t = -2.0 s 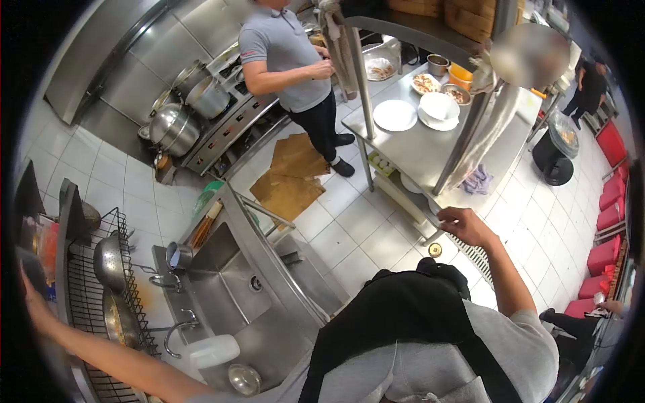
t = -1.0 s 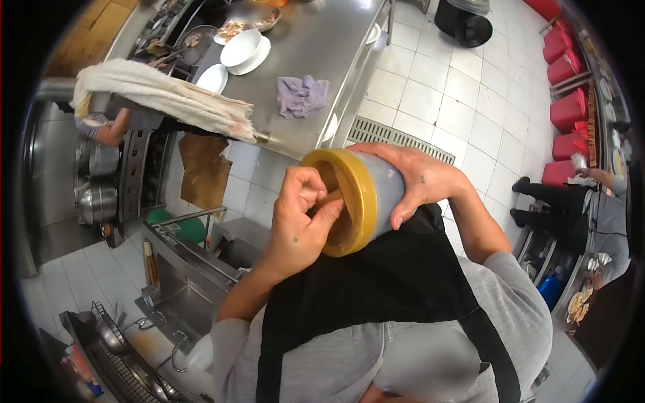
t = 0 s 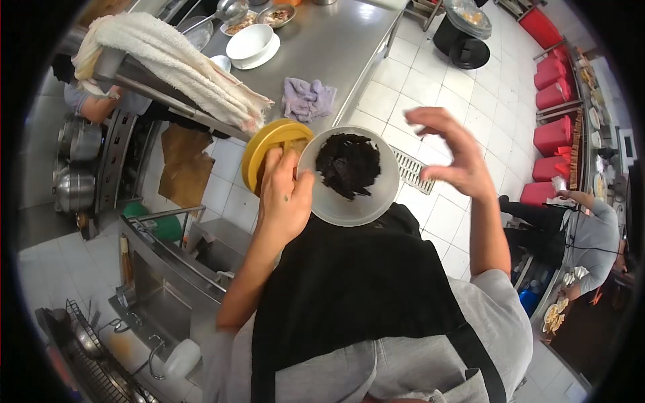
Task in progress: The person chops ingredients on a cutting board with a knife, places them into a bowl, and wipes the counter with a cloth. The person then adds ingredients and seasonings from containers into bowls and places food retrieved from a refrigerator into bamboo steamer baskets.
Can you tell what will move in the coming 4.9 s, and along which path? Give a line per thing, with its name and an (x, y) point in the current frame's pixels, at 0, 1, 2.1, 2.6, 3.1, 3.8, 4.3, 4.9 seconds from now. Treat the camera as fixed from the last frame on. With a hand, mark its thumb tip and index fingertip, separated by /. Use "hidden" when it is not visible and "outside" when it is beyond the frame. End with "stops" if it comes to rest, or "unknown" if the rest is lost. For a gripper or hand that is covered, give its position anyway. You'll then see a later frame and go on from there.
clear plastic jar of dried seaweed: (349, 175) (296, 141) (347, 58) (341, 69) (346, 55) (324, 68) (338, 78) (330, 139)
round yellow jar lid: (275, 154) (264, 130) (295, 112) (294, 131) (285, 105) (267, 120) (286, 132) (269, 194)
piece of dried black seaweed: hidden (326, 132) (322, 2) (283, 7) (283, 7) (283, 7) hidden hidden
piece of dried black seaweed: hidden hidden hidden hidden hidden (315, 35) (278, 3) hidden
left hand: (309, 168)/(306, 159) (286, 137)/(279, 139) (320, 90)/(315, 91) (319, 98)/(314, 102) (317, 78)/(312, 84) (299, 91)/(295, 98) (314, 102)/(310, 106) (297, 167)/(294, 164)
right hand: (421, 175)/(416, 118) (344, 126)/(331, 120) outside (299, 9)/(296, 8) (335, 69)/(323, 73) (322, 30)/(316, 31) outside (316, 102)/(305, 142)

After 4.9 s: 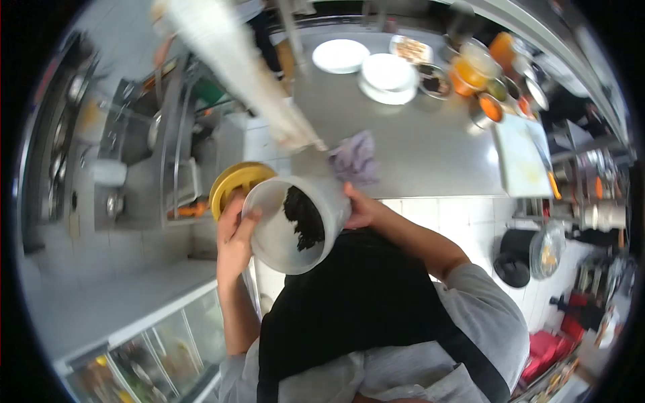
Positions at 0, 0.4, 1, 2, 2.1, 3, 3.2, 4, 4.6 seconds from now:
clear plastic jar of dried seaweed: (297, 222) (172, 211) (99, 204) hidden hidden hidden hidden hidden hidden
round yellow jar lid: (240, 189) (160, 230) (123, 175) hidden hidden hidden hidden hidden hidden
left hand: (258, 208)/(261, 203) (148, 235)/(120, 218) (115, 215)/(90, 205) unknown
right hand: (346, 179)/(311, 187) (238, 173)/(221, 182) (130, 157)/(120, 174) (155, 152)/(156, 157) (155, 155)/(158, 159) unknown

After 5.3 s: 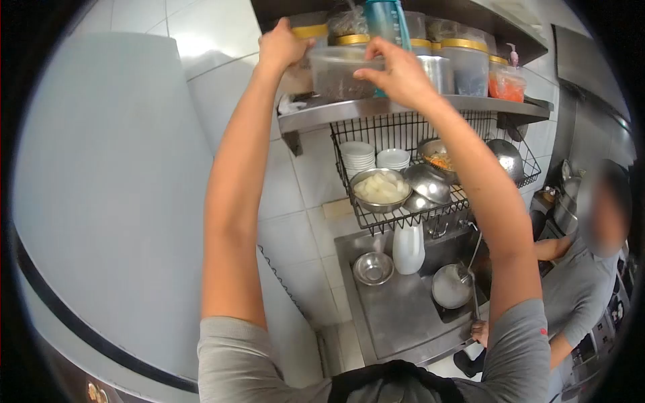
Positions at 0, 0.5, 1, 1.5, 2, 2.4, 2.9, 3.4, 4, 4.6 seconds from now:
clear plastic jar of golden fried crumbs: (300, 62) (256, 63) (324, 215) outside hidden hidden hidden hidden hidden hidden
round yellow jar lid: (308, 32) (245, 18) (285, 157) outside hidden hidden hidden hidden hidden hidden
left hand: (316, 41)/(288, 27) (236, 29)/(217, 27) (238, 235)/(216, 164) outside unknown
right hand: (359, 72)/(374, 57) (360, 58)/(368, 47) (403, 268)/(389, 174) outside unknown

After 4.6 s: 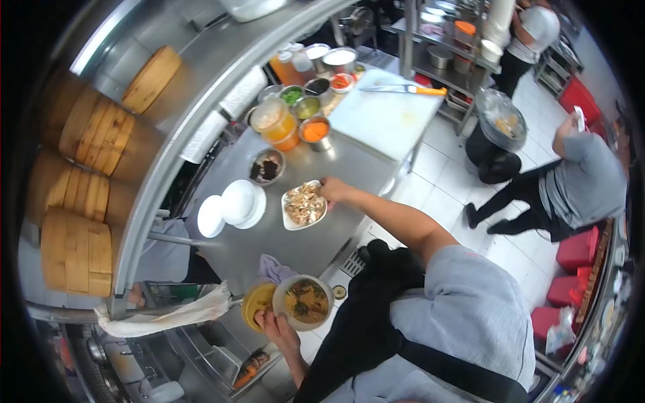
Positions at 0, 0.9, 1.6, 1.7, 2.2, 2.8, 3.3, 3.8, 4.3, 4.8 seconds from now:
clear plastic jar of golden fried crumbs: (303, 302) (317, 234) (330, 219) (328, 218) (316, 217) (305, 228) (305, 226) (305, 227) (305, 229) (308, 222)
round yellow jar lid: (261, 305) (275, 241) (290, 236) (289, 236) (278, 234) (270, 243) (270, 244) (270, 244) (267, 248) (282, 234)
square white dish of food: (304, 205) (317, 171) stops
pinch of golden fried crumbs: hidden hidden (322, 219) (319, 216) (297, 168) (310, 152) (306, 159) hidden hidden hidden
left hand: (282, 312)/(282, 306) (292, 244)/(291, 248) (308, 232)/(308, 238) (306, 232)/(307, 238) (296, 232)/(295, 234) (286, 241)/(286, 244) (285, 241)/(287, 246) (286, 241)/(287, 246) (281, 237)/(283, 248) (310, 223)/(284, 225)
right hand: (318, 190)/(318, 189) (310, 239)/(308, 236) (329, 216)/(318, 218) (328, 216)/(315, 216) (301, 173)/(293, 172) (311, 148)/(307, 148) (309, 154)/(302, 155) (301, 181)/(297, 181) (302, 223)/(300, 224) (311, 158)/(309, 156)

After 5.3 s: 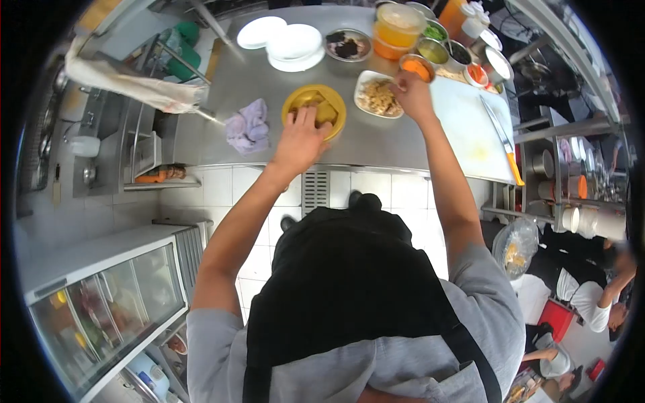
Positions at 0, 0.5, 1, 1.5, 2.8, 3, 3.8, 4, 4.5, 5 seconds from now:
clear plastic jar of golden fried crumbs: (319, 126) (217, 184) (116, 178) (30, 186) hidden hidden hidden hidden hidden hidden
round yellow jar lid: (313, 111) (166, 186) (98, 171) hidden hidden hidden hidden hidden hidden hidden
square white dish of food: (379, 95) (379, 95) (379, 95) (379, 95) (379, 95) (379, 95) (379, 95) (379, 95) (391, 102) (439, 236)
purple cloth: (247, 127) (247, 127) (247, 127) (247, 127) (247, 127) (247, 127) (265, 128) (290, 120) (353, 88) (426, 138)
left hand: (326, 143)/(325, 123) (195, 214)/(164, 175) (120, 217)/(98, 172) unknown
right hand: (396, 82)/(399, 77) (259, 189)/(255, 153) (133, 141)/(121, 146) (42, 148)/(39, 172) (137, 147)/(143, 144) (152, 147)/(161, 135) (296, 179)/(299, 181) (382, 142)/(385, 141) (405, 122)/(401, 123) (438, 259)/(438, 252)

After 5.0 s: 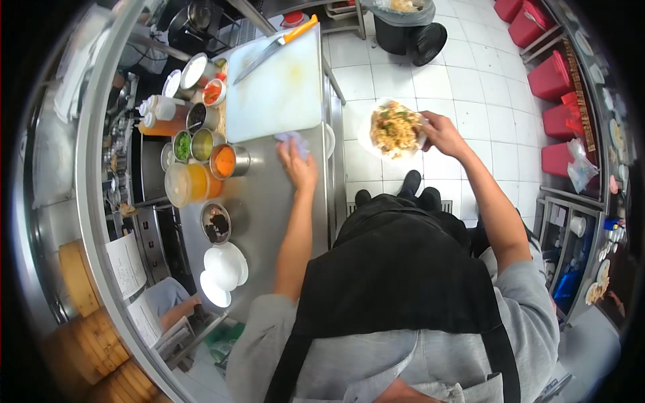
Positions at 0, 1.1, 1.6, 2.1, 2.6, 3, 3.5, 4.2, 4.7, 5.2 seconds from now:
square white dish of food: (394, 130) (570, 117) (598, 115) (599, 108) hidden hidden hidden hidden hidden hidden
purple cloth: (292, 144) hidden hidden hidden (281, 180) stops
white paper order ticket: hidden hidden hidden hidden hidden hidden (141, 16) (130, 249) hidden hidden
left hand: (307, 151)/(292, 136) (448, 50)/(449, 38) (507, 79)/(504, 75) (480, 92)/(470, 92) (487, 110)/(479, 115) (438, 128)/(431, 135) (447, 167)/(442, 170) (433, 229)/(434, 226) outside unknown
right hand: (423, 121)/(415, 119) (572, 136)/(570, 133) (595, 127)/(592, 126) (598, 112)/(594, 110) (527, 86)/(521, 82) (438, 46)/(430, 43) outside (115, 227)/(115, 217) (62, 339)/(51, 330) (80, 287)/(68, 279)

